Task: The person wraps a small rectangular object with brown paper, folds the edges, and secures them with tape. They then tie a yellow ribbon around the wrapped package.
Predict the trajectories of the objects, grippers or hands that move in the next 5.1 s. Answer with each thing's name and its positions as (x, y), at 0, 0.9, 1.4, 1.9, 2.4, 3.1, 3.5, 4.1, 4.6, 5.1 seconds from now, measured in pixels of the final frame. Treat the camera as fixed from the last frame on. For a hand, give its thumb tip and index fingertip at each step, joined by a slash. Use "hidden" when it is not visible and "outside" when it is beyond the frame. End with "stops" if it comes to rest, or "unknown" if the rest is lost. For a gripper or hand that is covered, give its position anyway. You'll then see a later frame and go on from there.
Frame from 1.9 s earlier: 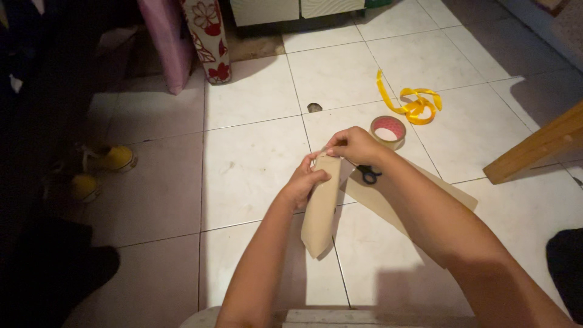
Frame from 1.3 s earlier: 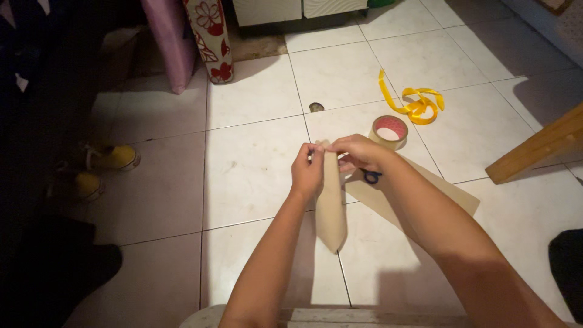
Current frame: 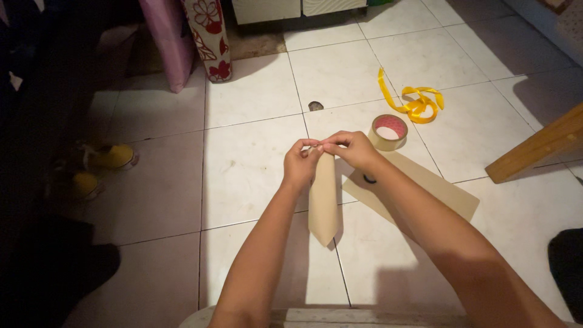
brown paper-wrapped package: (323, 194) (339, 191) (342, 193) (329, 182) (325, 181) (282, 141) (292, 146) (292, 155) (292, 160) (299, 162)
left hand: (321, 148)/(318, 146) (318, 143)/(315, 137) (325, 141)/(315, 130) (317, 139)/(317, 146) (309, 138)/(313, 139) (268, 97)/(271, 104) (279, 102)/(282, 109) (280, 112)/(283, 119) (282, 118)/(284, 124) (284, 125)/(286, 129)
right hand: (324, 148)/(323, 146) (329, 137)/(327, 138) (330, 137)/(322, 148) (322, 133)/(319, 141) (319, 136)/(313, 136) (272, 208)/(272, 195) (253, 211)/(255, 203) (254, 214)/(249, 198) (258, 210)/(250, 195) (286, 237)/(277, 236)

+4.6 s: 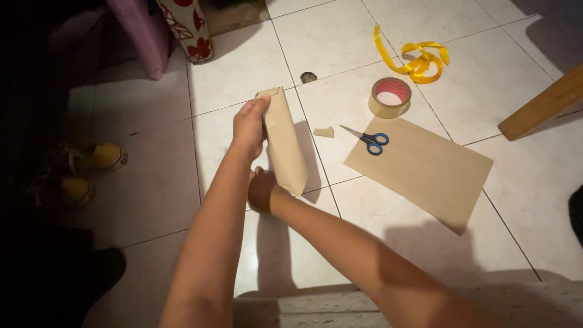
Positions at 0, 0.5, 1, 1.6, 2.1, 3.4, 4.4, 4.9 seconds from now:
brown paper-wrapped package: (283, 142) (292, 144) (315, 142) (292, 108) (291, 112) (306, 138) (298, 101) (298, 126)
left hand: (266, 97)/(271, 104) (270, 105)/(273, 108) (286, 111)/(290, 111) (287, 107)/(290, 108) (283, 110)/(288, 109) (276, 95)/(289, 108) (276, 133)/(272, 129) (302, 142)/(279, 127)
right hand: (255, 198)/(245, 183) (285, 224)/(276, 224) (293, 103)/(295, 100) (292, 99)/(305, 92) (288, 103)/(310, 92) (290, 113)/(293, 114) (306, 105)/(305, 111) (306, 140)/(301, 120)

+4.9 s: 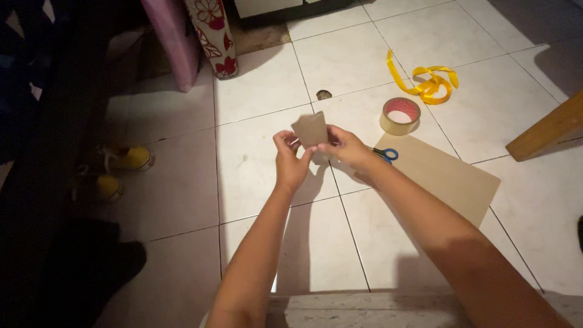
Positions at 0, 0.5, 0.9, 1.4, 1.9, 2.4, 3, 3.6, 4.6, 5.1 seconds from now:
brown paper-wrapped package: (312, 134) (323, 142) (324, 141) (321, 141) (327, 142) (328, 142) (331, 141) (316, 135) (319, 141) (325, 141)
left hand: (315, 149)/(294, 135) (320, 156)/(305, 136) (318, 154)/(310, 133) (320, 143)/(310, 131) (319, 136)/(316, 135) (332, 144)/(322, 141) (326, 135)/(322, 135) (316, 136)/(301, 131) (310, 131)/(310, 134) (313, 134)/(310, 133)
right hand: (319, 147)/(315, 129) (331, 156)/(337, 128) (331, 153)/(339, 128) (327, 149)/(325, 129) (327, 138)/(331, 128) (324, 132)/(325, 134) (344, 109)/(340, 110) (321, 137)/(326, 123) (324, 137)/(321, 127) (324, 133)/(324, 127)

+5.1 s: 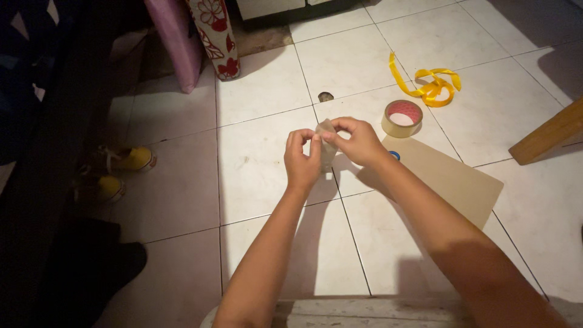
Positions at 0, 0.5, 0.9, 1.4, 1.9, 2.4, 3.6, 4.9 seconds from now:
brown paper-wrapped package: (327, 144) (328, 152) (329, 154) (327, 152) (326, 153) (326, 150) (319, 156) (319, 163)
left hand: (315, 137)/(312, 135) (317, 143)/(314, 134) (320, 141)/(311, 133) (317, 140)/(319, 143) (312, 139)/(313, 148) (331, 158)/(320, 139) (323, 183)/(328, 166) (327, 206)/(328, 172)
right hand: (326, 136)/(326, 129) (326, 136)/(324, 133) (324, 134)/(325, 125) (323, 133)/(324, 128) (320, 165)/(319, 143) (329, 156)/(325, 138) (337, 187)/(332, 164) (349, 177)/(345, 169)

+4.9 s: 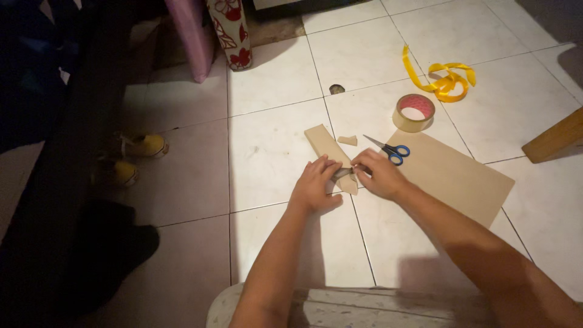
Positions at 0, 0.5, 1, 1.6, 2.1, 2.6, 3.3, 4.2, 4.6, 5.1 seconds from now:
brown paper-wrapped package: (330, 155) (330, 150) (330, 154) (330, 154) (327, 152) (330, 153) (333, 151) (340, 147) stops
left hand: (337, 198)/(339, 164) (335, 180)/(340, 163) (336, 180)/(345, 165) (337, 180)/(345, 169) (340, 180)/(345, 169) (341, 179)/(337, 164) (339, 195)/(334, 176) (345, 178)/(341, 175) (338, 171)/(335, 163) (345, 175)/(335, 159)
right hand: (360, 170)/(355, 162) (343, 183)/(352, 169) (352, 181)/(352, 171) (348, 177)/(354, 176) (352, 181)/(347, 179) (348, 177)/(349, 168) (364, 191)/(354, 183) (352, 178)/(352, 173) (346, 170)/(348, 168) (347, 163)/(345, 160)

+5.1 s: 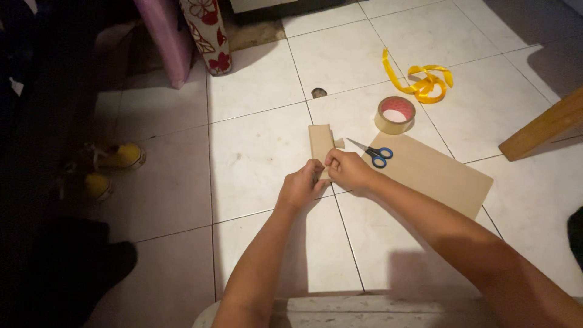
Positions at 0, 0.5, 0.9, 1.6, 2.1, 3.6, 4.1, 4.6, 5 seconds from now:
brown paper-wrapped package: (322, 150) (322, 149) (323, 151) (321, 148) (320, 146) (327, 138) (324, 135) (314, 132) (306, 145)
left hand: (329, 182)/(319, 166) (327, 175)/(321, 164) (316, 170)/(315, 162) (322, 176)/(317, 174) (318, 176)/(329, 164) (324, 157)/(320, 152) (323, 156)/(311, 119) (321, 152)/(317, 143) (328, 148)/(325, 142)
right hand: (331, 169)/(328, 167) (325, 170)/(330, 168) (328, 168)/(332, 166) (325, 162)/(331, 157) (327, 161)/(329, 157) (328, 158)/(334, 154) (323, 157)/(328, 149) (322, 156)/(326, 138) (336, 143)/(341, 129)

